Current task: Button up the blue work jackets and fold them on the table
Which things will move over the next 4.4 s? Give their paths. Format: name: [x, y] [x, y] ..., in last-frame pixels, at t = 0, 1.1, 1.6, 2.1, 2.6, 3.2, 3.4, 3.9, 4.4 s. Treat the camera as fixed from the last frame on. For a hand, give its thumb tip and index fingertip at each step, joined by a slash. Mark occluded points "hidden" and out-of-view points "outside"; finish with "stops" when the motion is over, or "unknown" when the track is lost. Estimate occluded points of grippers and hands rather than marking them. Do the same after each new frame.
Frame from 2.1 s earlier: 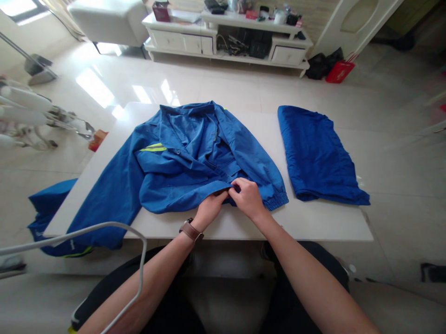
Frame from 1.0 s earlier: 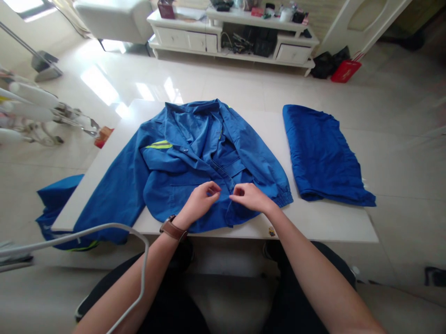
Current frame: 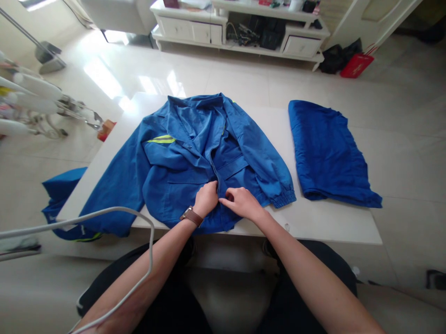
left hand: [216, 191]/[220, 190] [224, 189]/[225, 191] [224, 188]/[224, 189] [221, 189]/[223, 190] [224, 188]/[225, 190] [229, 187]/[228, 187] [229, 188]/[225, 183] [228, 190]/[222, 181] [223, 195]/[224, 195]
right hand: [220, 200]/[225, 201] [230, 184]/[232, 183] [228, 189]/[232, 190] [234, 190]/[230, 185] [231, 185]/[228, 187] [230, 189]/[226, 190] [229, 188]/[227, 190] [231, 185]/[230, 188] [230, 191]/[229, 192]

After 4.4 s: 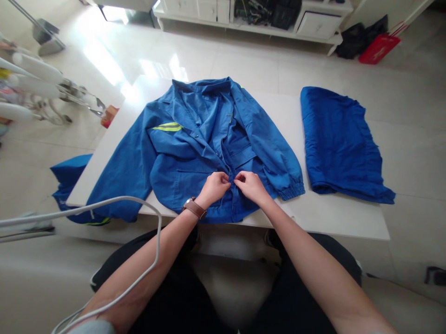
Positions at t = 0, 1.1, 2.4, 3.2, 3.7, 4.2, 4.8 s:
blue work jacket with yellow reflective stripes: [215, 148] [217, 157] stops
left hand: [229, 185]/[230, 185] [221, 165]/[221, 160] [221, 175]/[224, 172] [228, 174]/[228, 167] [231, 171]/[225, 166] [230, 173]/[223, 164] [230, 168]/[224, 168]
right hand: [236, 181]/[235, 182] [240, 198]/[237, 203] [236, 173]/[235, 175] [234, 169]/[230, 177] [230, 173]/[228, 174] stops

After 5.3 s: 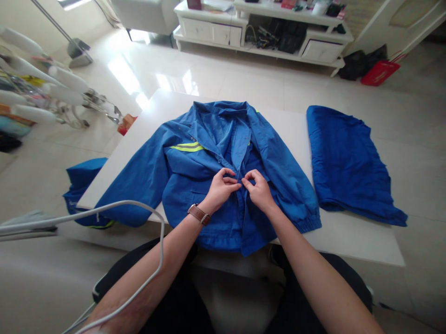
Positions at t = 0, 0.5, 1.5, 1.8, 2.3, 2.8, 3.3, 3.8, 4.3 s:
blue work jacket with yellow reflective stripes: [227, 170] [229, 175] [234, 192] [234, 194] [243, 189] stops
left hand: [244, 187]/[235, 177] [241, 201]/[239, 192] [240, 240]/[243, 233] [223, 172]/[218, 176] [247, 174]/[250, 161] [241, 191]/[239, 189] [248, 183]/[248, 185] [245, 183]/[246, 184] [247, 179]/[247, 184]
right hand: [243, 179]/[246, 182] [244, 185]/[242, 181] [252, 186]/[255, 187] [256, 186]/[252, 184] [259, 186]/[256, 184] [260, 187]/[256, 183] [255, 180]/[257, 184] [249, 180]/[247, 183] [249, 182]/[246, 183]

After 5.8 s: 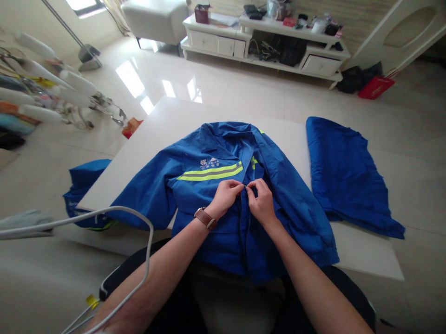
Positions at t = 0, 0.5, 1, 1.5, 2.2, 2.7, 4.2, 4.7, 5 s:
blue work jacket with yellow reflective stripes: [241, 196] [241, 196] [241, 197] [241, 206] stops
left hand: [246, 185]/[244, 188] [248, 187]/[238, 181] [244, 196]/[243, 186] [241, 220]/[242, 218] [237, 194]/[239, 189] [239, 191]/[238, 191] [242, 190]/[243, 190] stops
right hand: [249, 187]/[248, 191] [249, 183]/[251, 186] [247, 186]/[250, 186] [245, 196]/[249, 198] [249, 193]/[247, 193] [249, 193]/[247, 193] [245, 191]/[242, 193] stops

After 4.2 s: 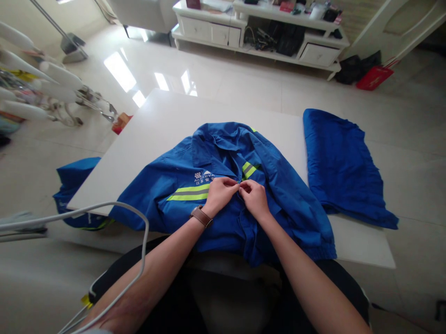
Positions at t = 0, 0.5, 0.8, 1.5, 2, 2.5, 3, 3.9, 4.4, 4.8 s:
left hand: [238, 186]/[238, 185] [238, 185]/[237, 184] [238, 183]/[236, 183] [237, 185]/[235, 183] [234, 189]/[235, 180] [232, 186]/[238, 180] [233, 185]/[238, 186] [235, 183]/[224, 179] [236, 184]/[231, 185] [236, 185]/[237, 190]

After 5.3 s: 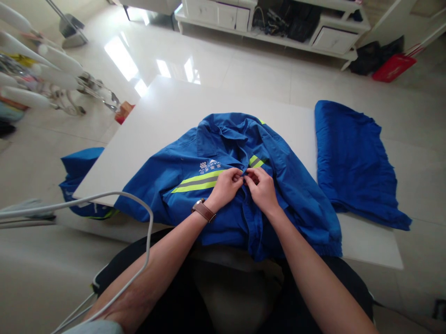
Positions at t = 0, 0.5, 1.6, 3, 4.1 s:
blue work jacket with yellow reflective stripes: [239, 194] [239, 194] [238, 194] [229, 197] [216, 213]
left hand: [242, 179]/[244, 181] [242, 182]/[246, 181] [246, 175]/[244, 179] [191, 174]/[177, 161] [185, 133]/[189, 136]
right hand: [247, 175]/[244, 173] [247, 173]/[250, 177] [247, 174]/[245, 175] [286, 202]/[282, 185] [254, 157]/[261, 149]

